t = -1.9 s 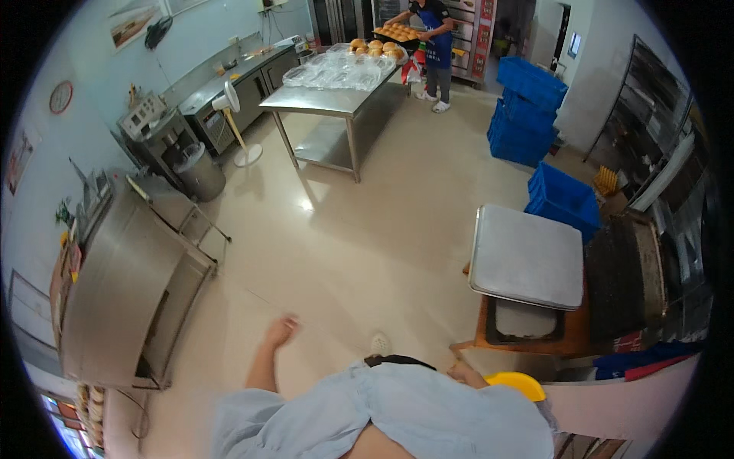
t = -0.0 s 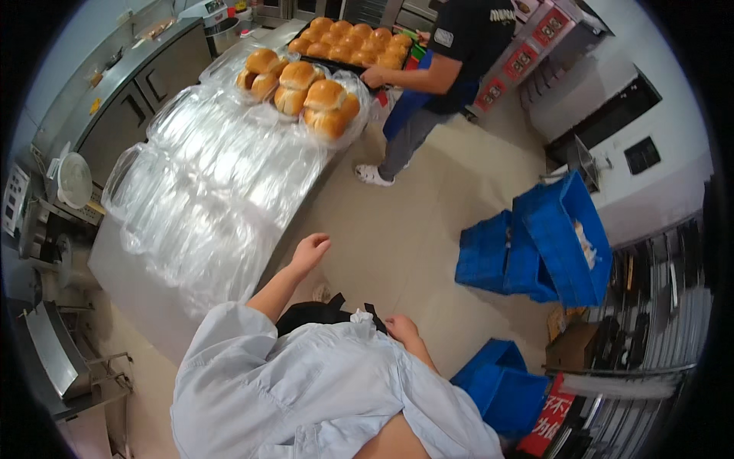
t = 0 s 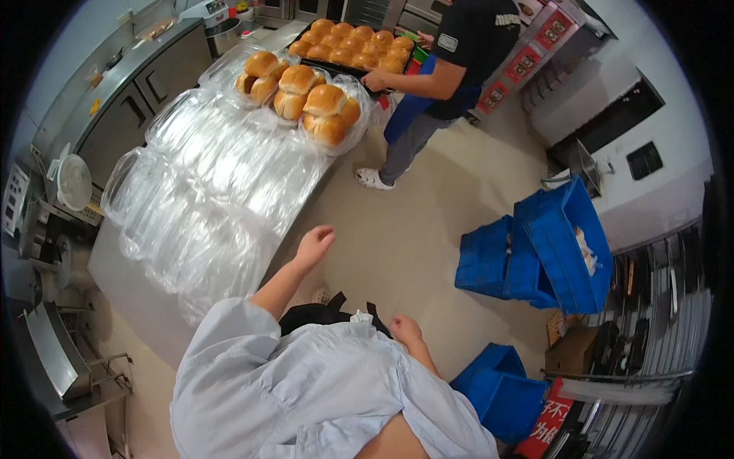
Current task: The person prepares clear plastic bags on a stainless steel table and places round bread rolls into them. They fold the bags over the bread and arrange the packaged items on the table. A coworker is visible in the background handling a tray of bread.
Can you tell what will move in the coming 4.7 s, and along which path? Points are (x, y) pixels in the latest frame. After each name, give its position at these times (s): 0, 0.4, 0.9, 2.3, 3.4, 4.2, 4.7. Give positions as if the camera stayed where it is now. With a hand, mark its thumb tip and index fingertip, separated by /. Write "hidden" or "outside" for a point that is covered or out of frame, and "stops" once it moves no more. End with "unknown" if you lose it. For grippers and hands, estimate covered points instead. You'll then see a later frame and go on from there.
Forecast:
clear plastic bag of bread rolls: (330, 116) (330, 116) (333, 110) (345, 30) (344, 70) (349, 90) (343, 75)
left hand: (329, 243)/(326, 237) (317, 153)/(305, 151) (312, 160)/(307, 167) (325, 93)/(324, 95) (337, 103)/(328, 103) (358, 139)/(357, 137) (336, 114)/(333, 116)
right hand: (393, 325)/(396, 322) (429, 239)/(431, 241) (343, 103)/(344, 94) (376, 37)/(363, 45) (363, 93)/(352, 87) (387, 106)/(385, 106) (361, 88)/(358, 86)

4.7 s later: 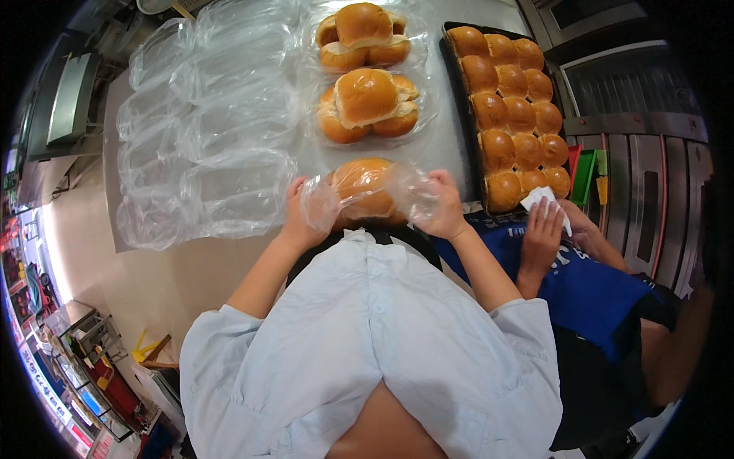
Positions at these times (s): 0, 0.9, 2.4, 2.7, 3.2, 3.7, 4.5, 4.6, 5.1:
clear plastic bag of bread rolls: (366, 193) (365, 196) (357, 206) (359, 202) (347, 205) (359, 205) (361, 196) (360, 196) (359, 202)
left hand: (337, 204)/(336, 199) (331, 227)/(336, 212) (353, 204)/(356, 209) (379, 203)/(375, 196) (374, 200)/(375, 191) (365, 188)/(366, 181) (358, 217)/(358, 216) (360, 213)/(361, 214) (362, 210)/(364, 206)
right hand: (414, 202)/(418, 193) (403, 215)/(403, 196) (375, 192)/(354, 178) (394, 186)/(402, 149) (358, 209)/(373, 177) (374, 194)/(378, 196) (366, 198)/(364, 192) (368, 203)/(365, 197) (368, 190)/(368, 186)

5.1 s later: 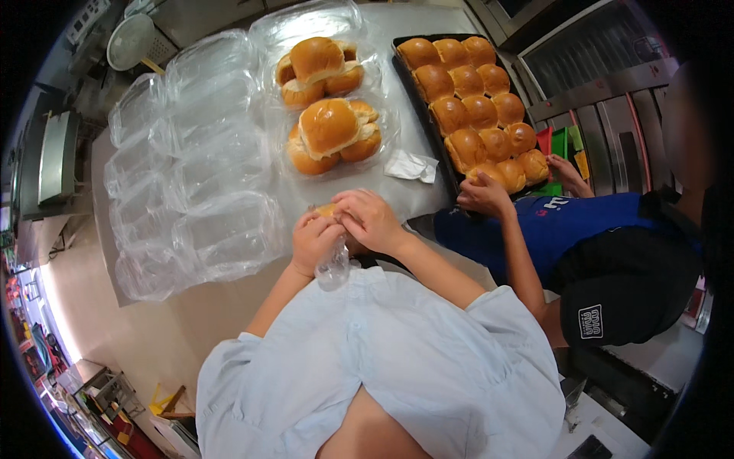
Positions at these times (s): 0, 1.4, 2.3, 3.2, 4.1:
clear plastic bag of bread rolls: (337, 226) (343, 221) (342, 219) (316, 264) (102, 304)
left hand: (342, 234)/(343, 229) (349, 244)/(353, 235) (346, 230)/(347, 225) (245, 265)/(268, 248) (71, 320)/(73, 310)
right hand: (342, 214)/(342, 209) (361, 230)/(375, 236) (354, 228)/(351, 223) (401, 223)/(400, 208) (296, 258)/(288, 248)

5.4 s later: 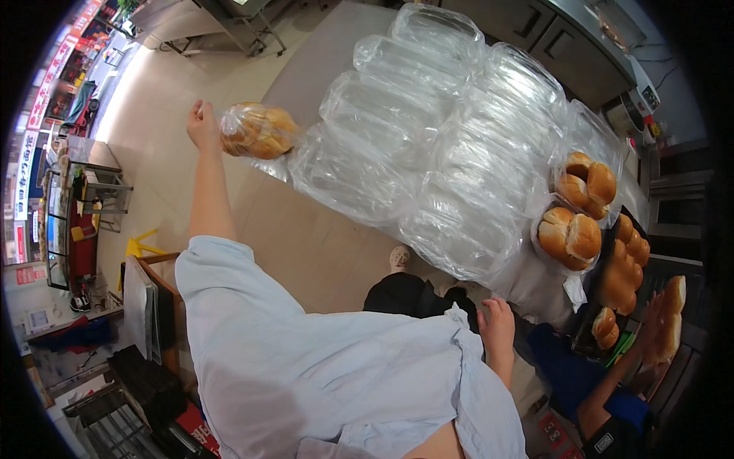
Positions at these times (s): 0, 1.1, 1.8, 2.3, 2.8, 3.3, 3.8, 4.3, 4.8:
clear plastic bag of bread rolls: (569, 238) (569, 238) (569, 238) (548, 231) (574, 240) (604, 254) (608, 285) (606, 321) (598, 330)
left hand: (209, 103)/(207, 101) (288, 148)/(284, 143) (488, 227)/(491, 220) (512, 214)/(509, 214) (561, 220)/(558, 217) (593, 228)/(592, 230) (591, 258)/(591, 265) (585, 368)/(587, 368) (569, 356)/(587, 349)
right hand: (481, 313)/(486, 304) (475, 310)/(479, 302) (550, 292)/(552, 288) (570, 258)/(573, 251) (589, 255)/(587, 256) (623, 262)/(622, 253) (636, 297)/(638, 287) (613, 291)/(619, 277) (612, 313)/(622, 299)

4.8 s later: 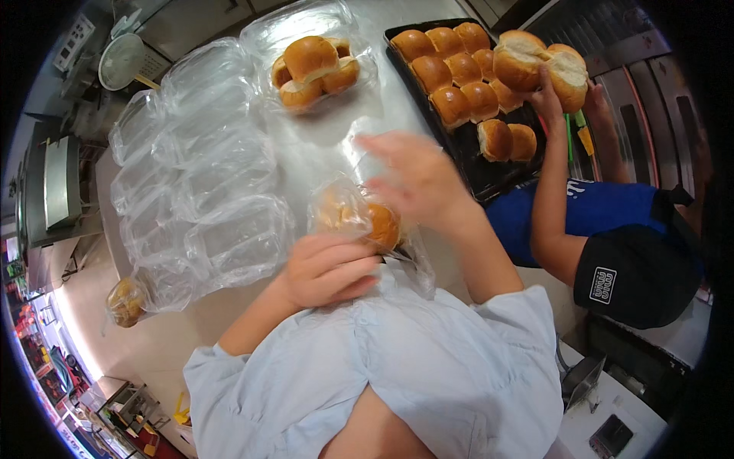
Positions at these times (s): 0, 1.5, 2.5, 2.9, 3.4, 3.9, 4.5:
clear plastic bag of bread rolls: (365, 224) (366, 208) (350, 215) (352, 210) (358, 209) (360, 209) (377, 201)
left hand: (369, 278)/(370, 260) (330, 257)/(331, 254) (293, 207)/(312, 210) (370, 209)/(369, 203) (381, 203)/(379, 182) (364, 183)/(364, 176) (363, 214)/(364, 210)
right hand: (383, 175)/(375, 147) (409, 253)/(405, 246) (369, 202)/(343, 195) (372, 193)/(354, 174) (348, 230)/(344, 210) (394, 169)/(393, 173) (376, 210)/(374, 205)

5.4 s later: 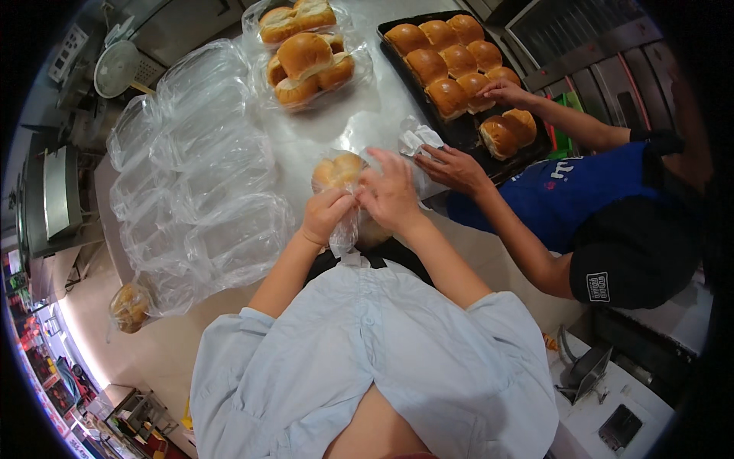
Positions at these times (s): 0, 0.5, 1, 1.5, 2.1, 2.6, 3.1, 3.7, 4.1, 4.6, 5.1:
clear plastic bag of bread rolls: (344, 187) (351, 199) (345, 189) (348, 189) (349, 192) (344, 186) (120, 276) (105, 265) (115, 267) stops
left hand: (353, 205)/(354, 202) (337, 209)/(344, 211) (362, 224)/(367, 209) (357, 221)/(359, 214) (358, 209)/(358, 201) (324, 221)/(340, 231) (82, 261)/(93, 260) (76, 284)/(79, 282) (87, 284)/(90, 281) (135, 212)/(129, 205) (267, 105)/(265, 115)
right hand: (366, 178)/(372, 177) (378, 191)/(390, 200) (337, 239)/(343, 233) (368, 220)/(380, 224) (364, 202)/(357, 198) (352, 194)/(356, 190) (259, 192)/(250, 190) (274, 228)/(272, 225) (269, 239)/(267, 232) (311, 196)/(313, 187) (359, 56)/(370, 57)

